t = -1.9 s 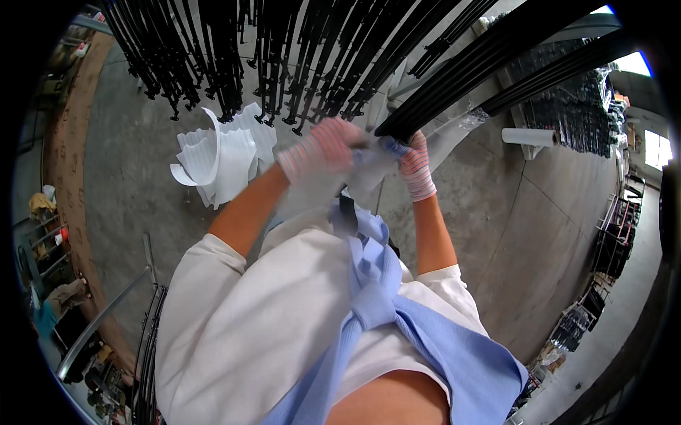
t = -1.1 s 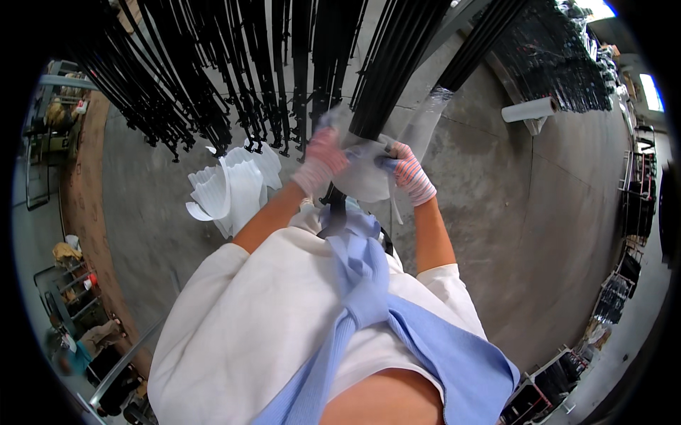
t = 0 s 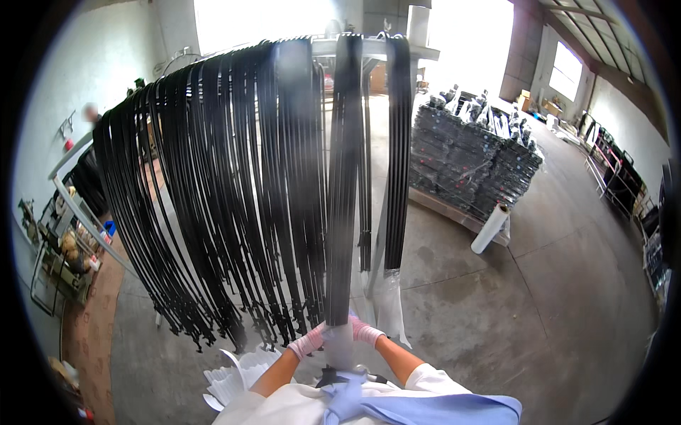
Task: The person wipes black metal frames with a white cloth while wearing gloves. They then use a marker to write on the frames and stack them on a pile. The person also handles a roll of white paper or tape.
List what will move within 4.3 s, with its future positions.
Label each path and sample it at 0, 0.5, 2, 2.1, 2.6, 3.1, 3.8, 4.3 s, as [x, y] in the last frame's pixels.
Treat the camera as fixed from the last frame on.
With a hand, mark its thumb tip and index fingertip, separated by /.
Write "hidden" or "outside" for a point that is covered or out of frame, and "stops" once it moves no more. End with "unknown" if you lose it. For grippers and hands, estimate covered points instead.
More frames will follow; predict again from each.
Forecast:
white foam wrapping sheet: [339, 345] [343, 345] [334, 333] [337, 331] [357, 330] [368, 329] [387, 319] [361, 333]
roll of clear stretch film: [417, 27] [417, 27] [349, 343] [350, 342] [367, 340] [381, 326] [392, 306] [372, 322]
left hand: [332, 334]/[338, 323] [334, 335]/[331, 324] [348, 339]/[349, 332] [346, 337]/[348, 331] [354, 325]/[358, 323] [355, 315]/[357, 312] [375, 299]/[375, 295] [358, 326]/[361, 325]
right hand: [338, 332]/[335, 324] [415, 40]/[447, 38] [359, 349]/[358, 329] [363, 346]/[363, 327] [384, 341]/[378, 329] [380, 327]/[388, 312] [391, 307]/[393, 297] [381, 323]/[378, 314]

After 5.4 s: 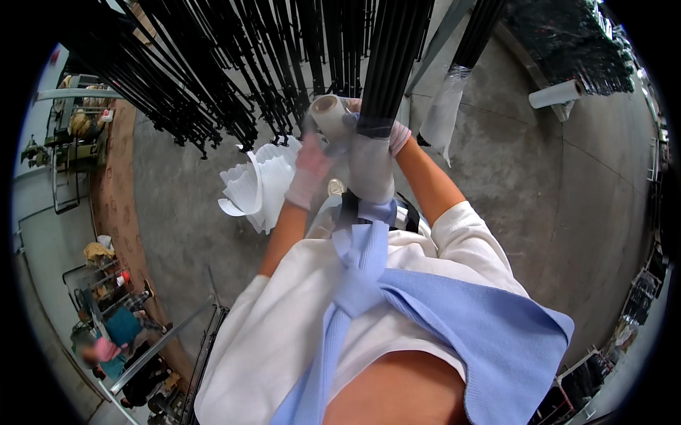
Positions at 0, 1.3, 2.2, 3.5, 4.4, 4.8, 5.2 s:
white foam wrapping sheet: [371, 168] [371, 168] [381, 166] [365, 167] [373, 109] stops
roll of clear stretch film: [331, 119] [390, 150] [396, 127] [341, 149] [461, 12] hidden hidden
left hand: [332, 137]/[321, 127] [400, 176]/[365, 145] [369, 133]/[372, 133] [345, 165]/[353, 144] [453, 54]/outside unknown
right hand: [346, 118]/[327, 110] [382, 159]/[380, 146] [387, 125]/[385, 127] [370, 135]/[371, 126] [429, 52]/[479, 1] unknown

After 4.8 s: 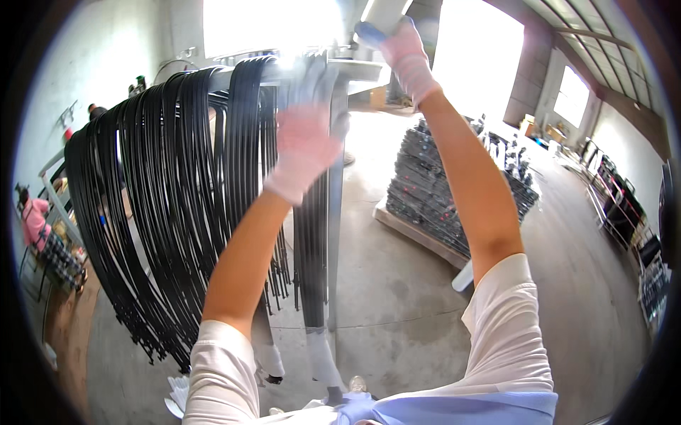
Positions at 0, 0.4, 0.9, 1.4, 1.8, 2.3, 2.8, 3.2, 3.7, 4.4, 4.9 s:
roll of clear stretch film: [383, 15] [361, 32] [366, 29] hidden hidden hidden hidden hidden hidden hidden hidden
left hand: [350, 116]/[336, 73] [244, 166]/[226, 145] [291, 278]/[292, 264] [445, 222]/[457, 209] [473, 129]/[481, 122] [371, 102]/[373, 98] [302, 155]/[299, 158] [268, 159]/[266, 162] [277, 97]/[279, 96] [245, 92]/[246, 93] [229, 92]/[231, 94]
right hand: [360, 28]/[381, 24] [358, 53]/[363, 47] [397, 51]/[395, 32] [484, 180]/[475, 170] [498, 143]/[495, 135] [404, 108]/[400, 107] [334, 131]/[332, 133] [296, 117]/[293, 118] [288, 96]/[286, 98] [243, 88]/[243, 86] [233, 88]/[232, 88]

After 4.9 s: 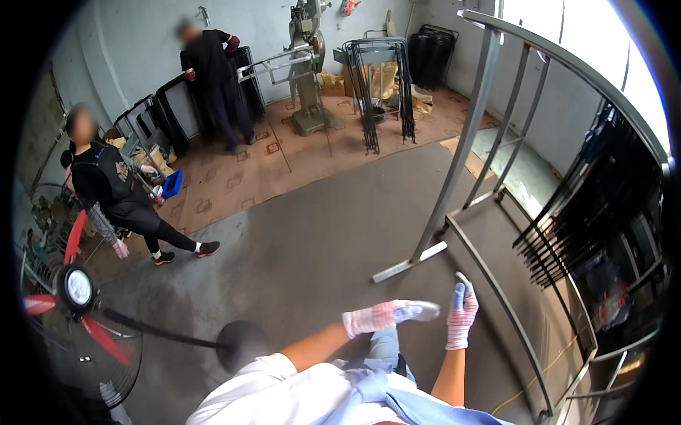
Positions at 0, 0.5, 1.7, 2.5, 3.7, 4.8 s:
thick white film roll: hidden hidden hidden [343, 40] [345, 55] [343, 53]
left hand: [407, 312]/[419, 311] [318, 179]/[324, 182] [348, 69]/[350, 72] [359, 44]/[359, 43] [347, 55]/[347, 57] [342, 52]/[345, 52]
right hand: [460, 284]/[459, 273] [375, 150]/[371, 151] [366, 56]/[364, 57] [358, 42]/[357, 43] [362, 50]/[359, 53] [360, 42]/[358, 45]

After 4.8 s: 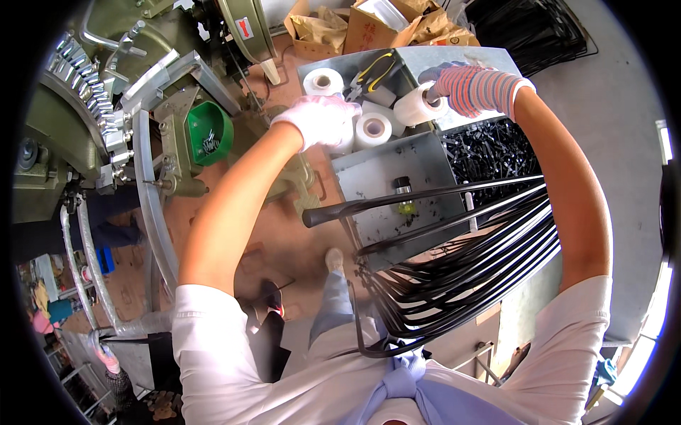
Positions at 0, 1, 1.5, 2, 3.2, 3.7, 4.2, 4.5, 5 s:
small white film roll: [419, 105] [406, 114] [406, 114] hidden hidden hidden hidden hidden hidden
thick white film roll: [338, 134] [314, 165] hidden hidden hidden hidden hidden hidden hidden
white marker pen: hidden hidden hidden hidden hidden hidden hidden [456, 354] outside
left hand: [334, 133]/[352, 115] [294, 175]/[252, 140] [293, 313]/[301, 297] [352, 401]/[352, 390] [410, 424]/[410, 416] [477, 384]/[475, 377] [493, 350]/[492, 340] [445, 367]/[438, 361] outside
right hand: [453, 100]/[431, 99] [534, 273]/[541, 226] [501, 369]/[481, 377] [465, 391]/[452, 396] [465, 401]/[458, 394] [492, 292]/[499, 269] [452, 198]/[448, 181] [473, 344]/[463, 339] outside

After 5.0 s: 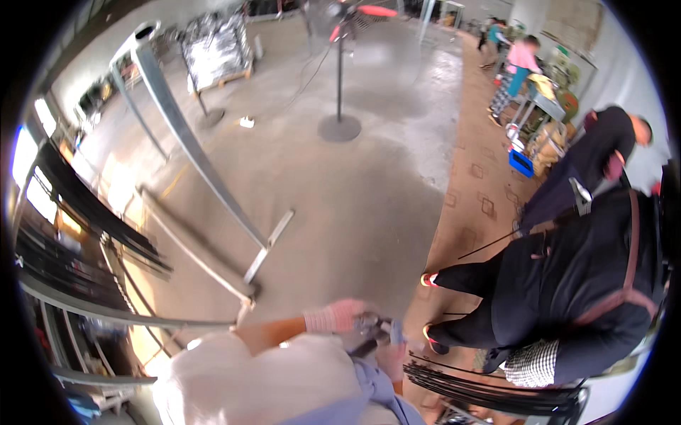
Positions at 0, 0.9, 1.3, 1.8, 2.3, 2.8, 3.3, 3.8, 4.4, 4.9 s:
white marker pen: [381, 324] [312, 82] [290, 61] [280, 45] [265, 32] [275, 22] [281, 17] [285, 11] [303, 8] outside
left hand: [374, 326]/[380, 321] [280, 124]/[281, 124] [244, 94]/[244, 95] [247, 72]/[250, 73] [247, 59]/[248, 60] [268, 26]/[270, 25] [275, 20]/[275, 19] [281, 12]/[280, 13] [298, 11]/[299, 10] [313, 4]/[312, 6]
right hand: [396, 327]/[383, 324] [308, 78]/[303, 86] [290, 58]/[286, 64] [279, 43]/[278, 46] [262, 32]/[262, 32] [274, 19]/[272, 21] [279, 15]/[278, 16] [283, 9]/[282, 10] [300, 8]/[300, 9] outside

